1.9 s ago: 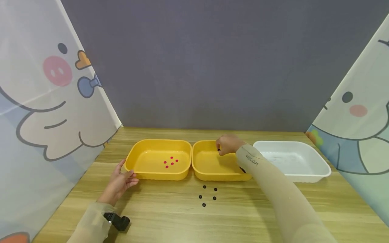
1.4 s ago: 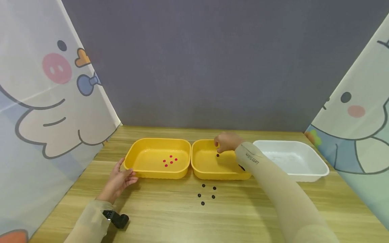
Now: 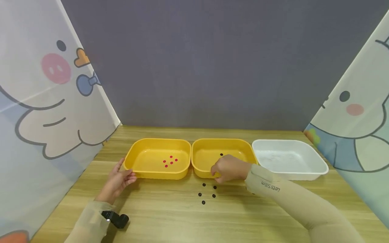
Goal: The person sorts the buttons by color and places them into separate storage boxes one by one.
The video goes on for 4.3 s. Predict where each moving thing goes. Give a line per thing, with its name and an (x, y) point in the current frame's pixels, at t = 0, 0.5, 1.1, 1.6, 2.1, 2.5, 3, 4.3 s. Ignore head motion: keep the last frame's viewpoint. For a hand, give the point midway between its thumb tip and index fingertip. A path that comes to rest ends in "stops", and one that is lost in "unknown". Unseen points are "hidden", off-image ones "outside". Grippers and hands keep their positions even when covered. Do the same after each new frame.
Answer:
small black button: (214, 196) (214, 196) (214, 196) (214, 196) (213, 196) (213, 198) (211, 192) (211, 171)
right hand: (216, 181) (215, 194) (215, 198) (217, 202) (217, 202) (217, 204) (214, 198) (213, 175)

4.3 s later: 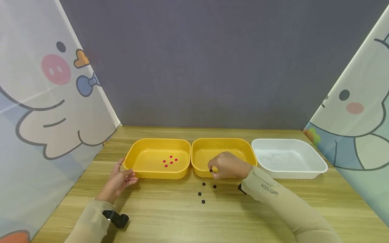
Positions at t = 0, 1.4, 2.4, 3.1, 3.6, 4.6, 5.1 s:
small black button: (211, 171) (218, 155) (215, 147) (213, 148) (212, 154) (211, 159) (211, 159)
right hand: (212, 174) (219, 159) (218, 150) (216, 152) (214, 152) (214, 159) (216, 172)

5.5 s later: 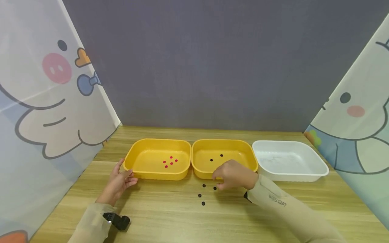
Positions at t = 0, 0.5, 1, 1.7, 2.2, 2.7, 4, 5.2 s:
small black button: (215, 188) (215, 188) (215, 188) (215, 188) (216, 192) (217, 193) (217, 194) (215, 173)
right hand: (216, 186) (216, 193) (216, 195) (217, 196) (219, 198) (222, 199) (221, 199) (218, 177)

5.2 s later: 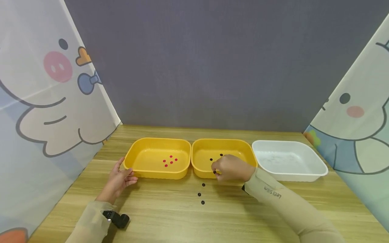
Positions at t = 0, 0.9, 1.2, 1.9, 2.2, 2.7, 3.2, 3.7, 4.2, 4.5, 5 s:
small black button: (215, 172) (216, 158) (217, 153) (217, 147) (219, 149) (217, 156) (221, 157) stops
right hand: (217, 176) (220, 161) (221, 156) (221, 151) (222, 152) (222, 153) (218, 150) (211, 172) (210, 184) (208, 193) (209, 197)

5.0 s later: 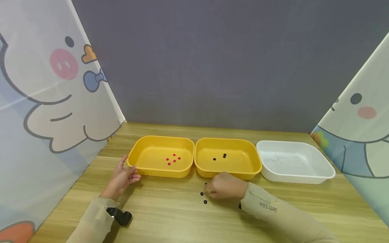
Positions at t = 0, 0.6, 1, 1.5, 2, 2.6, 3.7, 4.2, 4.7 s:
small black button: (206, 184) (206, 185) (207, 186) (209, 189) (210, 192) (210, 195) (211, 182) (212, 180) (214, 177)
right hand: (211, 197) (210, 196) (211, 196) (212, 198) (215, 198) (213, 200) (213, 186) (213, 184) (215, 181)

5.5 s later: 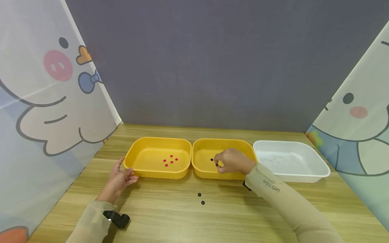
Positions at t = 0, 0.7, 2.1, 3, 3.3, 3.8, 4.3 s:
small black button: (216, 165) (221, 152) (221, 146) (219, 150) (219, 151) (219, 158) (219, 158)
right hand: (219, 168) (221, 156) (223, 149) (222, 156) (221, 156) (219, 154) (216, 153)

